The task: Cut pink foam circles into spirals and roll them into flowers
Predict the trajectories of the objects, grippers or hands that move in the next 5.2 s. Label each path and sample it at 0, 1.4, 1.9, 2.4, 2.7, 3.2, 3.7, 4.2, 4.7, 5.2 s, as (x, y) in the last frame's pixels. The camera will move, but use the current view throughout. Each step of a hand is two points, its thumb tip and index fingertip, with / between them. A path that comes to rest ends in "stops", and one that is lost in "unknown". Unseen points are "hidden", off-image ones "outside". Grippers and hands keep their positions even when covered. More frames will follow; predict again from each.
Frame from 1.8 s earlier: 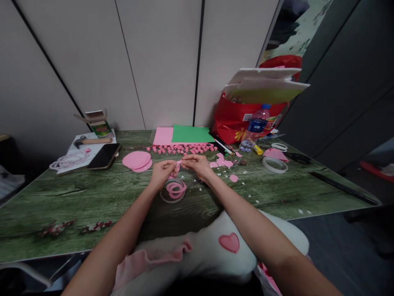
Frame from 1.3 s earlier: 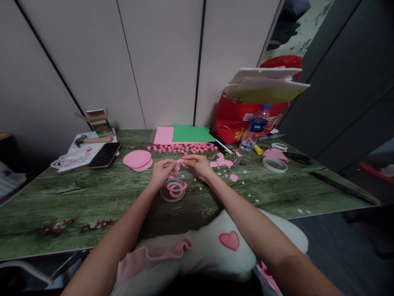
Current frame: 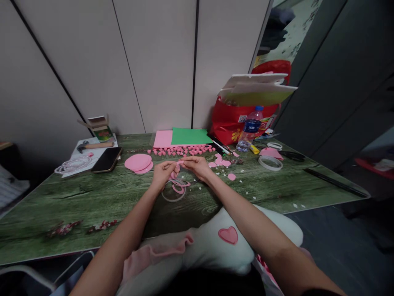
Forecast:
pink foam spiral: (178, 180) (180, 173) (179, 170) (178, 171) (175, 169) (178, 170) (176, 170) (178, 170) stops

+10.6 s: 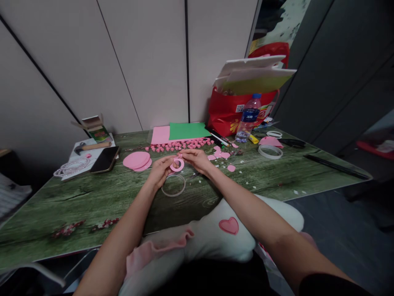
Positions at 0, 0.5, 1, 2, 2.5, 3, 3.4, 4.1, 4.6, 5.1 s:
left hand: (175, 160)/(177, 157) (178, 164)/(180, 161) (178, 163)/(180, 161) (180, 166)/(182, 161) (177, 162)/(181, 164) (174, 160)/(175, 159) (172, 159)/(172, 158) (180, 166)/(178, 161) (181, 166)/(179, 161) (171, 158)/(171, 158)
right hand: (183, 156)/(182, 152) (183, 157)/(183, 154) (182, 158)/(181, 153) (181, 160)/(181, 157) (179, 168)/(182, 159) (177, 163)/(177, 160) (178, 163)/(179, 159) (178, 161)/(180, 154) (179, 161)/(180, 153) (175, 162)/(176, 158)

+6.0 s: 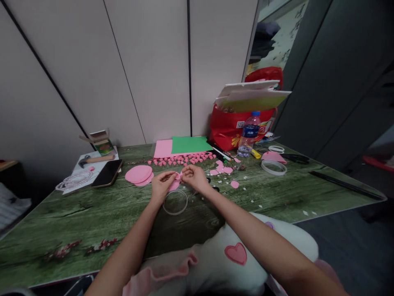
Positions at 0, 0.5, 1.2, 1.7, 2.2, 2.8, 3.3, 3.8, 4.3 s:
pink foam spiral: (179, 175) (179, 176) (178, 176) (176, 180) (175, 180) (170, 178) (163, 173) stops
thin white tape roll: (175, 202) (175, 202) (175, 202) (175, 202) (174, 203) (174, 200) (168, 197) stops
black-handled scissors: (202, 192) (202, 192) (202, 192) (203, 187) (201, 188) (202, 178) (193, 187) (186, 189) (188, 190)
left hand: (177, 176)/(177, 173) (179, 178)/(179, 175) (179, 178)/(179, 177) (180, 180)/(181, 179) (179, 180)/(180, 181) (175, 177)/(175, 177) (166, 171)/(166, 171) stops
right hand: (182, 178)/(182, 173) (182, 176)/(180, 175) (181, 175)/(178, 174) (217, 190)/(208, 181) (211, 183)/(201, 182) (211, 180)/(204, 177) (196, 196)/(189, 186) (185, 204)/(184, 193) (187, 203)/(189, 196)

